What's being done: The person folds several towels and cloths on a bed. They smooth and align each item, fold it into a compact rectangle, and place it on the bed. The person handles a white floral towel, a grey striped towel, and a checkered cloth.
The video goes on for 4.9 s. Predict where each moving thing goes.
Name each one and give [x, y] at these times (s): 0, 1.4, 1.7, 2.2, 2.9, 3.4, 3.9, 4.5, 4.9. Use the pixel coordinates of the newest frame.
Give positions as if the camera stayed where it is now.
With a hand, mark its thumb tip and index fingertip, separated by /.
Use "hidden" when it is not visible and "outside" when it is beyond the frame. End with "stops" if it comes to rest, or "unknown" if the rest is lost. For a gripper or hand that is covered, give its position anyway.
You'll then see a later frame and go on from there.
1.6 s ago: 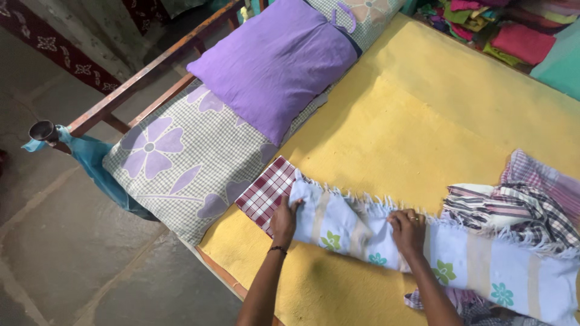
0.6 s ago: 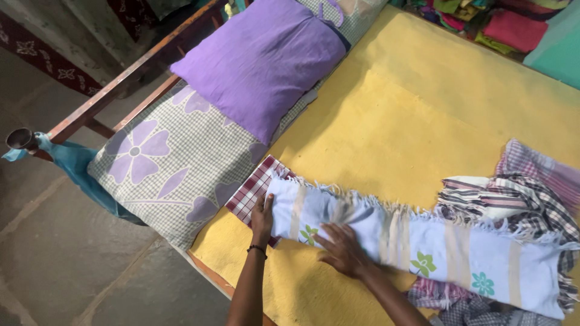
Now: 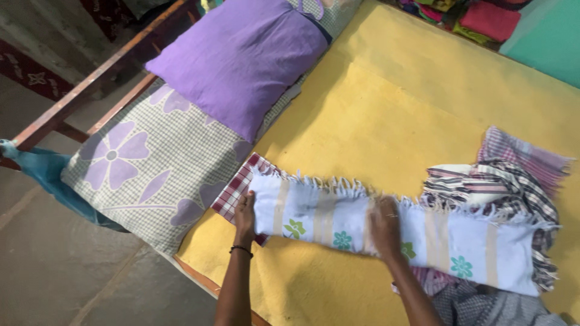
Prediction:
white floral fringed towel: [391, 230] [413, 237] [417, 238] [426, 243] [435, 246] [428, 245] [432, 249] [434, 246] [392, 236]
left hand: [250, 194]/[258, 198] [478, 280]/[471, 259] [435, 304]/[439, 282] [398, 273]/[381, 247] [424, 253]/[415, 227] [389, 231]/[383, 209] [391, 239]/[388, 217] [381, 244]/[384, 219] [369, 250]/[365, 204]
right hand: [371, 212]/[375, 202] [451, 236]/[444, 234] [465, 248]/[462, 235] [483, 256]/[483, 244] [423, 245]/[429, 225] [442, 244]/[461, 222] [455, 243]/[473, 222] [413, 227]/[416, 208] [365, 219]/[364, 202]

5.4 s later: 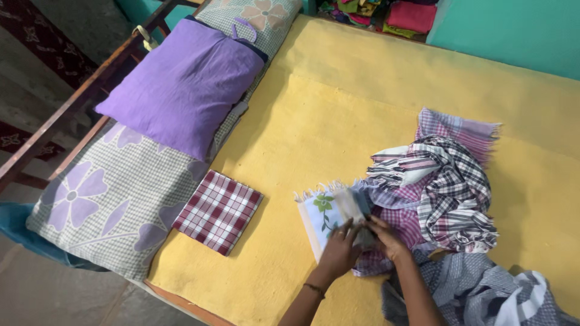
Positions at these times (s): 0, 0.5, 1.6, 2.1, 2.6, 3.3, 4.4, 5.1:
white floral fringed towel: [333, 217] [344, 218] [347, 220] [345, 219] [344, 219] [340, 214] [324, 182] [235, 174]
left hand: [362, 249]/[362, 221] [336, 254]/[334, 227] [332, 223]/[325, 222] [361, 245]/[340, 210] [364, 250]/[348, 215] [362, 247]/[344, 212] [275, 205]/[277, 201] [228, 221]/[241, 213]
right hand: [366, 221]/[362, 215] [374, 220]/[378, 208] [355, 201]/[364, 184] [362, 198]/[358, 185] [365, 211]/[356, 200] [338, 216]/[340, 206] [329, 201]/[328, 181] [266, 184]/[256, 166]

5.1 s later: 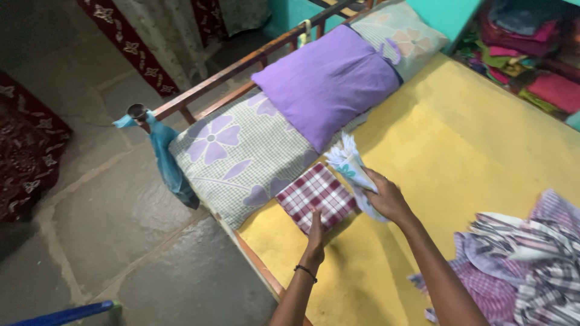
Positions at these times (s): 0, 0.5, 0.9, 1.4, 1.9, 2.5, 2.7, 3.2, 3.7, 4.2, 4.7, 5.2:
white floral fringed towel: [354, 175] [310, 197] [314, 186] [312, 194] [312, 193] [307, 200] stops
maroon and white checkered cloth: [316, 198] [321, 170] [311, 230] hidden hidden hidden hidden hidden [359, 237] stops
left hand: [313, 211]/[319, 208] [290, 206]/[300, 210] [302, 204]/[289, 198] [297, 204]/[278, 199] [310, 209]/[314, 187] [317, 203]/[316, 188] [321, 207]/[316, 190] [345, 235]/[348, 214] [445, 279]/[471, 266] [457, 292]/[484, 274] outside/[523, 290] outside
right hand: [366, 194]/[361, 173] [339, 217]/[320, 203] [335, 210]/[324, 194] [340, 220]/[322, 203] [330, 207]/[326, 197] [314, 214]/[326, 181] [308, 225]/[324, 195] [352, 257]/[363, 234] [481, 322]/[495, 308] outside/[483, 323] [536, 318]/[538, 295] outside

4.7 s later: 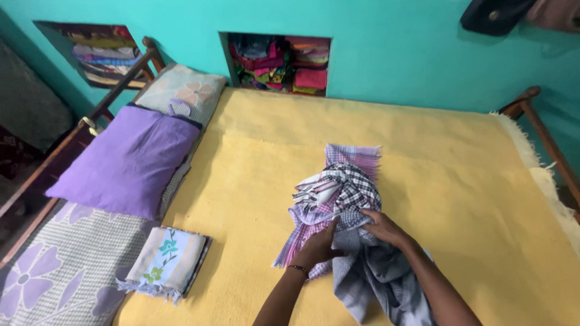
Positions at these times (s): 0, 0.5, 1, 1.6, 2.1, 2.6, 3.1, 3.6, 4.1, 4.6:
grey striped towel: [381, 270] [374, 231] [339, 252] [350, 237] [335, 252] [318, 250] [311, 257] [307, 250] [305, 255] [302, 250]
left hand: [345, 257]/[338, 217] [341, 176]/[339, 167] [318, 165]/[308, 158] [250, 202]/[245, 189] [272, 171]/[260, 151] [290, 132]/[291, 121] [269, 144]/[271, 132] [268, 132]/[274, 119] [290, 149]/[306, 152] [283, 144]/[278, 132]
right hand: [364, 227]/[360, 211] [375, 171]/[366, 152] [359, 142]/[357, 142] [417, 98]/[416, 102] [368, 131]/[371, 130] [335, 172]/[343, 166] [357, 166]/[360, 162] [342, 181]/[354, 181] [333, 161]/[337, 164] [345, 196]/[357, 193]

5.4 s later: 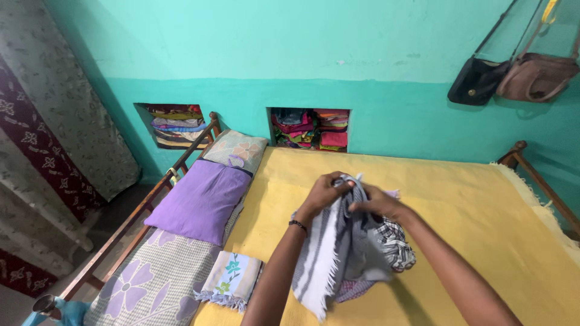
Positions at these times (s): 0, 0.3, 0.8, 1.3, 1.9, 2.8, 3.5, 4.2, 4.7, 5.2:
grey striped towel: [340, 243] [354, 243] [357, 253] [339, 260] [340, 263] [338, 262] [329, 225] [296, 221] [251, 238] [270, 238]
left hand: [351, 185]/[351, 182] [323, 209]/[322, 184] [322, 197]/[327, 201] [339, 192]/[342, 187] [335, 190]/[335, 173] [332, 189]/[334, 178] [277, 155]/[276, 150] [202, 149]/[202, 148] [214, 159]/[215, 155] [253, 154]/[259, 149]
right hand: [356, 197]/[352, 186] [365, 186]/[361, 180] [372, 195]/[370, 193] [349, 190]/[346, 183] [344, 192]/[340, 188] [342, 196]/[339, 189] [386, 198]/[382, 195] [410, 201]/[414, 202] [396, 216]/[395, 214] [302, 210]/[303, 207]

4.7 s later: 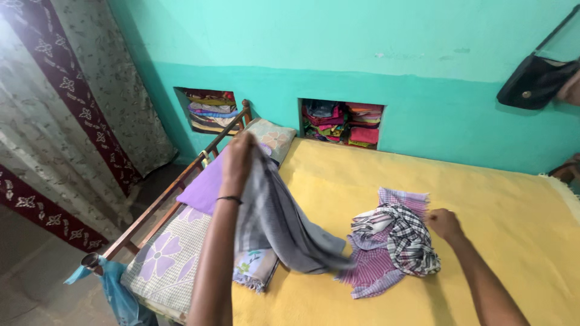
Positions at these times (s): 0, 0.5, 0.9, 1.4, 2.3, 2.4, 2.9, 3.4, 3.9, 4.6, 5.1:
grey striped towel: [276, 222] [295, 223] [299, 221] [300, 221] [347, 233] [347, 232] [340, 231] [342, 229] [338, 212] [338, 230] [334, 237]
left hand: [248, 142]/[249, 139] [286, 140]/[291, 136] [293, 140]/[297, 136] [297, 147]/[298, 143] [324, 206]/[327, 203] [325, 208]/[330, 207] [348, 213]/[327, 186] [332, 225]/[332, 209] [323, 195]/[327, 190] [328, 199]/[337, 190] [336, 191]/[334, 184]
right hand: [425, 217]/[424, 216] [327, 201]/[329, 198] [309, 206]/[318, 198] [318, 199]/[323, 197] [350, 168]/[354, 168] [351, 167]/[355, 167] [352, 165]/[354, 162] [379, 173]/[368, 175] [387, 170]/[380, 164] [345, 185]/[343, 182] [342, 194]/[345, 192]

